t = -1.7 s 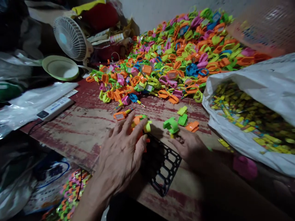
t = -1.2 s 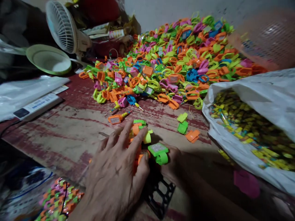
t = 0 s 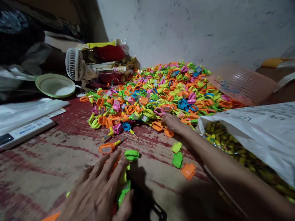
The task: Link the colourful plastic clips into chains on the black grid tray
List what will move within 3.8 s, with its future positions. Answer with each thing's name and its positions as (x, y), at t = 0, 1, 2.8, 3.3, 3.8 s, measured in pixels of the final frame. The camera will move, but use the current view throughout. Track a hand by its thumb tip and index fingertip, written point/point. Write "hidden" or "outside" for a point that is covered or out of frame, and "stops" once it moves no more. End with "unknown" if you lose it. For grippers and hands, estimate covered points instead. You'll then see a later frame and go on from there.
orange plastic clip: (169, 131) (145, 172) (146, 170) stops
yellow plastic clip: hidden hidden (163, 152) (187, 166) hidden
left hand: (123, 191)/(128, 158) (129, 188)/(129, 162) (70, 205)/(77, 181) outside outside/(117, 211)
right hand: (166, 124)/(161, 124) (138, 180)/(135, 176) (170, 159)/(171, 160) (173, 175)/(175, 168) unknown

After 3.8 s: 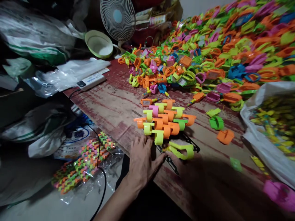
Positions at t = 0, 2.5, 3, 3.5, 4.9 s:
yellow plastic clip: hidden hidden hidden (143, 158) (135, 176)
orange plastic clip: (198, 97) (198, 97) (205, 96) hidden (169, 139)

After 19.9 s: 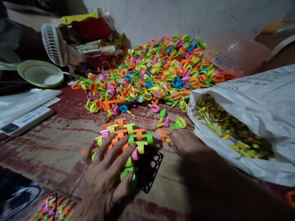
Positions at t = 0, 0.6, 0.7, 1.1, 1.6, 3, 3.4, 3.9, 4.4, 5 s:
orange clip with picture label: (161, 135) (175, 160) (178, 166) hidden hidden (159, 186) (156, 164) (142, 175) (137, 163) (137, 163)
pink plastic clip: (166, 122) (166, 122) (166, 122) (166, 122) (166, 122) (166, 122) (166, 122) (166, 122) (166, 122) (166, 133)
left hand: (128, 168)/(135, 146) (129, 166)/(137, 146) (130, 166)/(137, 145) (166, 205)/(156, 154) (159, 170)/(153, 151) (159, 154)/(168, 131) (132, 171)/(141, 150) (138, 181)/(131, 149) (139, 160)/(145, 141) (139, 161)/(144, 143)
right hand: (172, 137)/(171, 139) (163, 175)/(164, 175) (169, 183)/(165, 184) (176, 216)/outside (154, 174)/(153, 159) (162, 181)/(154, 177) (148, 167)/(148, 164) (145, 171)/(137, 167) (150, 172)/(139, 166) (169, 147)/(169, 139)

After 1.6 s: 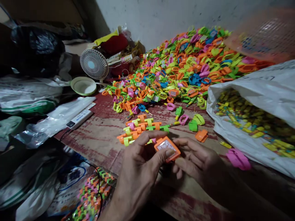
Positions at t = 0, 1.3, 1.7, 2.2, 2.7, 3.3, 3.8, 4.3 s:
orange clip with picture label: (167, 149) (172, 147) (172, 150) (161, 157) (157, 148) stops
pink plastic clip: (183, 120) (183, 120) (183, 120) (183, 120) (183, 120) (182, 129) (173, 151) (167, 144)
left hand: (173, 148)/(168, 137) (173, 137)/(181, 121) (152, 154)/(159, 139) (158, 163)/(152, 136) (157, 147)/(162, 133) (158, 148)/(162, 134) (157, 147)/(161, 134) (164, 147)/(162, 136)
right hand: (170, 154)/(169, 147) (178, 164)/(171, 163) (165, 157)/(165, 155) (163, 160)/(156, 157) (167, 161)/(158, 156) (186, 142)/(186, 135) (170, 152)/(167, 153) (169, 153)/(159, 152)

